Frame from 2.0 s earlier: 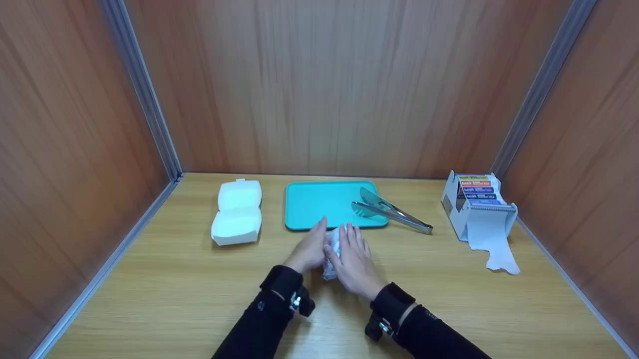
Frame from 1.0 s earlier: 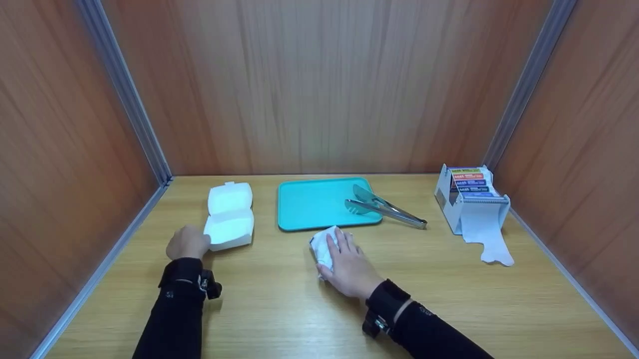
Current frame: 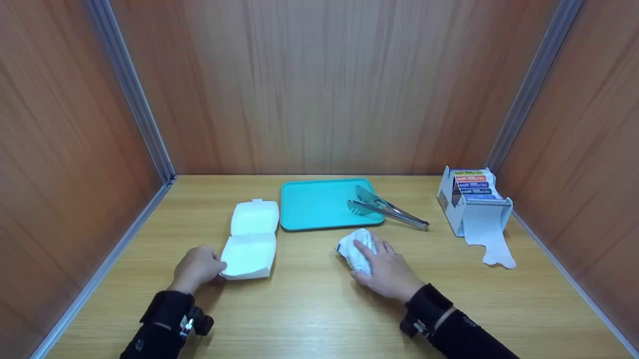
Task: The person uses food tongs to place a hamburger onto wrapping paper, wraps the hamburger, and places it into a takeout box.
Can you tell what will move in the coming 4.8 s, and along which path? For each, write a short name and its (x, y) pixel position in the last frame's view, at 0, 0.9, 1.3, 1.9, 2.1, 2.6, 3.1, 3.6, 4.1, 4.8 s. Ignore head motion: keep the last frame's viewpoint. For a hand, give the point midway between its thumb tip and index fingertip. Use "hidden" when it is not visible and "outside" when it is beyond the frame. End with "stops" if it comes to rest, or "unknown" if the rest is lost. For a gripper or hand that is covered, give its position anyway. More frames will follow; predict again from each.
paper-wrapped hamburger: (357, 250) (379, 254) (388, 252) (395, 251) (396, 250) (397, 255) (407, 263) (404, 260) (372, 246) (341, 269)
clamshell takeout box: (251, 240) (297, 259) (326, 263) (336, 261) stops
left hand: (214, 273) (259, 293) (290, 296) (305, 296) (306, 293) (374, 257) (391, 263) (392, 259) (359, 247) (329, 271)
right hand: (348, 257) (372, 261) (383, 261) (393, 255) (400, 256) (400, 257) (405, 264) (404, 258) (371, 246) (343, 268)

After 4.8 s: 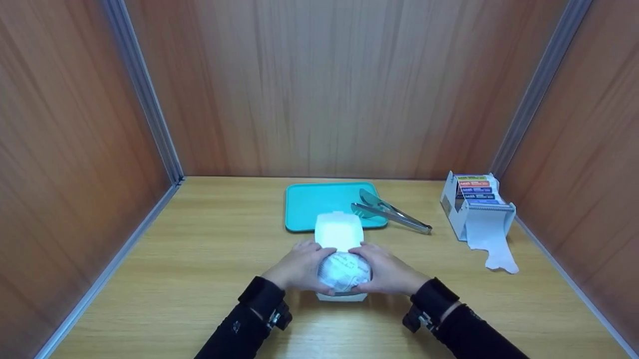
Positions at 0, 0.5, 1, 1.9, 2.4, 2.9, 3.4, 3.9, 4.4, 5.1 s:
left hand: (332, 271) (324, 262) (319, 273) (311, 271) (325, 282) (323, 276) (323, 278) (325, 275) (324, 276) (320, 278)
right hand: (346, 269) (347, 266) (357, 276) (360, 268) (359, 276) (356, 281) stops

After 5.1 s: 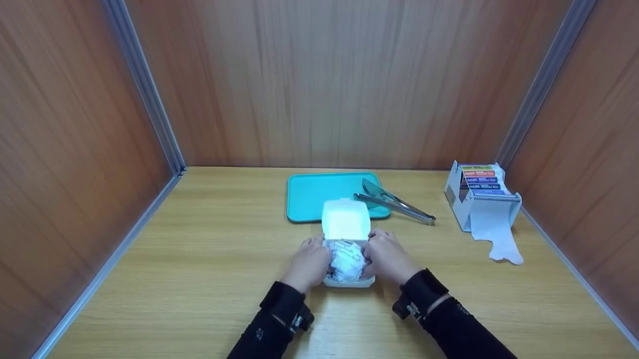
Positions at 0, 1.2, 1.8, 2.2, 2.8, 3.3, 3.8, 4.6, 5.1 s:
clamshell takeout box: (347, 243) (348, 242) (347, 242) (349, 239) (349, 254) (349, 259) stops
left hand: (321, 268) (319, 239) (317, 215) (314, 217) (318, 233) (322, 247) (321, 255) (325, 270) (329, 270)
right hand: (357, 271) (370, 231) (365, 221) (372, 215) (372, 232) (362, 251) (362, 267) stops

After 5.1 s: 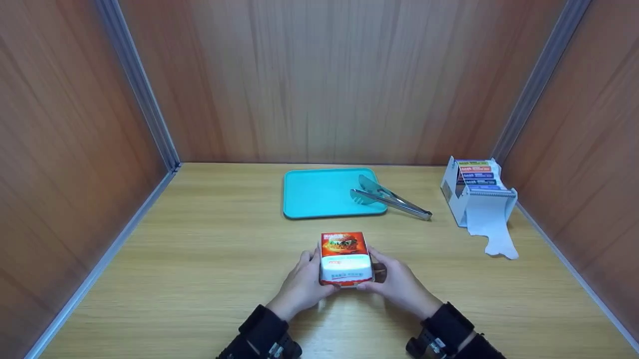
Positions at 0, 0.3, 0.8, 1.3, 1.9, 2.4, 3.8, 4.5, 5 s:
clamshell takeout box: (345, 259) (346, 259) (346, 258) (345, 259) (345, 259) (345, 258) (345, 250) (345, 237) (345, 241)
left hand: (325, 266) (324, 264) (325, 265) (323, 264) (325, 255) (322, 256) (331, 249) (330, 238) (328, 229)
right hand: (358, 265) (363, 263) (357, 263) (357, 263) (357, 263) (354, 258) (360, 251) (351, 235) (354, 229)

